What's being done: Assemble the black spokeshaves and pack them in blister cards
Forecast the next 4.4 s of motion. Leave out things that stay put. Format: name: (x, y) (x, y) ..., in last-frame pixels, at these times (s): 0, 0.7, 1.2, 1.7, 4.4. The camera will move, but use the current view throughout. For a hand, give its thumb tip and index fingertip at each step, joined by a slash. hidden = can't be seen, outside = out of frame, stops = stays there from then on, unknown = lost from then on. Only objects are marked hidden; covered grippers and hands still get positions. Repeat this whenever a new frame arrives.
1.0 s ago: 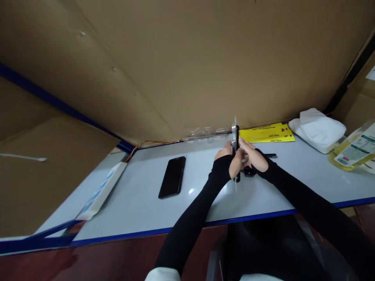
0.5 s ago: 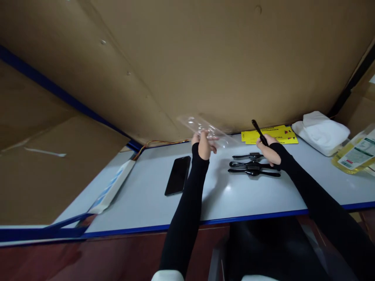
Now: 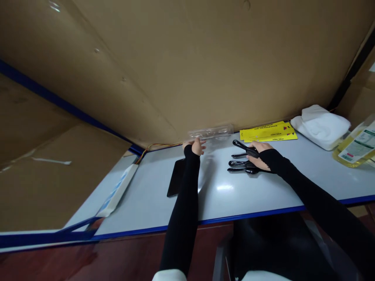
black spokeshave: (252, 152) (250, 152) (249, 152) (243, 147) (239, 147)
left hand: (202, 132)/(200, 137) (243, 146)/(246, 151) (252, 154)/(255, 154) (244, 149)/(247, 148) (241, 148)/(246, 145)
right hand: (248, 156)/(249, 152) (242, 142)/(237, 150) (247, 139)/(243, 142) (242, 149)/(243, 146) (241, 157)/(239, 156)

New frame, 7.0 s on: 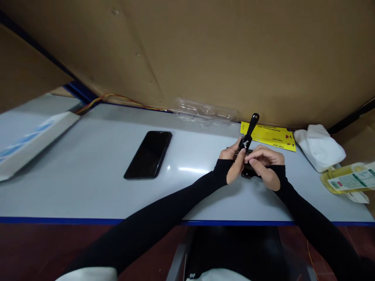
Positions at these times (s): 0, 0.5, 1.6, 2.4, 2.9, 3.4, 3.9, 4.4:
black spokeshave: (245, 144) (244, 144) (244, 144) (246, 145) (248, 146) (246, 147) (245, 145) (249, 152)
right hand: (248, 156)/(245, 158) (247, 157)/(250, 139) (245, 160)/(248, 142) (244, 150)/(249, 145) (248, 150)/(248, 147) (246, 150)/(249, 149) (259, 147)/(257, 146) (250, 142)/(253, 151)

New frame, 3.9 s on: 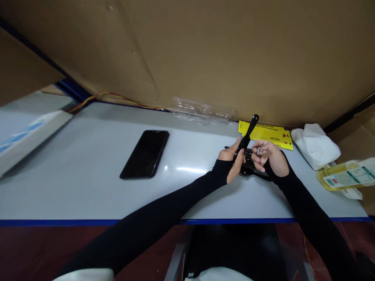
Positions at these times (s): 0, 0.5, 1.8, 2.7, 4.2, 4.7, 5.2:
black spokeshave: (243, 144) (247, 151) (218, 140) (220, 139) stops
black spokeshave: hidden hidden (250, 154) (250, 154) (246, 148) stops
metal blade with cap and screw: hidden (252, 156) (269, 151) (267, 155) hidden hidden hidden
left hand: (243, 150)/(245, 138) (241, 156)/(245, 142) (220, 142)/(220, 143) (231, 148)/(236, 139) (251, 145)/(247, 157) (251, 145)/(246, 159) (248, 140)/(243, 158)
right hand: (256, 145)/(255, 145) (248, 141)/(250, 150) (271, 150)/(267, 148) (271, 154)/(271, 149) (249, 150)/(246, 147) (252, 152)/(250, 144) (251, 157)/(251, 155)

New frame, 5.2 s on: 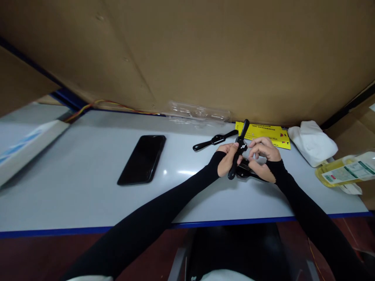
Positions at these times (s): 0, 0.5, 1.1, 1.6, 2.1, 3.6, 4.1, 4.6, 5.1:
right hand: (248, 157)/(248, 155) (247, 152)/(246, 147) (251, 158)/(252, 160) (243, 160)/(250, 155) (245, 157)/(256, 159) (245, 156)/(258, 159) (243, 157)/(247, 144) (244, 159)/(246, 157) (241, 160)/(249, 149)

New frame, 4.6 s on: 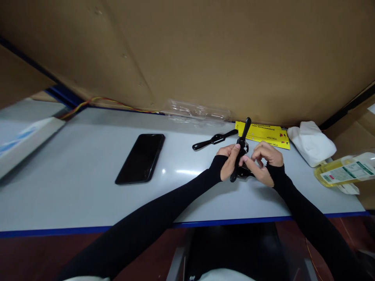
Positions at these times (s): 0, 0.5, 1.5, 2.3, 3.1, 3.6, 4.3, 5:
left hand: (244, 141)/(241, 160) (242, 140)/(240, 157) (245, 144)/(241, 163) (246, 144)/(242, 165) (246, 146)/(242, 158) (248, 147)/(239, 163) stops
right hand: (244, 158)/(247, 156) (241, 160)/(249, 149) (244, 158)/(251, 162) (246, 152)/(245, 149) (248, 153)/(241, 154) (245, 154)/(248, 146) (253, 158)/(249, 155) (248, 156)/(248, 149)

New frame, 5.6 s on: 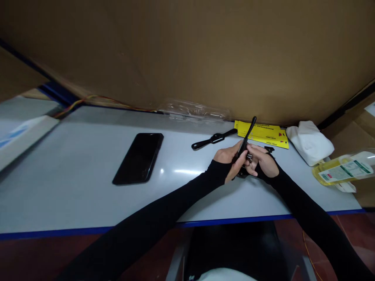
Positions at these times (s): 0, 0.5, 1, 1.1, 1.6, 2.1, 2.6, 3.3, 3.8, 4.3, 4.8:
black spokeshave: (244, 147) (235, 138) (216, 141) (215, 141) (222, 143) stops
black spokeshave: (245, 164) (245, 164) (245, 164) (245, 164) (245, 164) (244, 164) (243, 164) (247, 149) (244, 151) (245, 152) (252, 161)
metal blade with cap and screw: (249, 157) (255, 148) (262, 154) (261, 155) (262, 155) (259, 156) (259, 156) hidden hidden hidden hidden
left hand: (247, 153)/(249, 144) (236, 142)/(235, 152) (214, 143)/(213, 143) (213, 144)/(212, 143) (239, 153)/(239, 149) (236, 165)/(239, 156) (234, 164)/(242, 156) (251, 152)/(245, 161) (252, 153)/(246, 160) (251, 155)/(242, 168) (255, 159)/(248, 170)
right hand: (247, 145)/(247, 152) (253, 145)/(260, 149) (264, 156)/(265, 156) (266, 158)/(263, 154) (264, 154)/(261, 151) (257, 149)/(254, 148) (255, 152)/(258, 154) (244, 156)/(241, 144) (245, 152)/(243, 149) (245, 157)/(245, 153) (256, 154)/(249, 150)

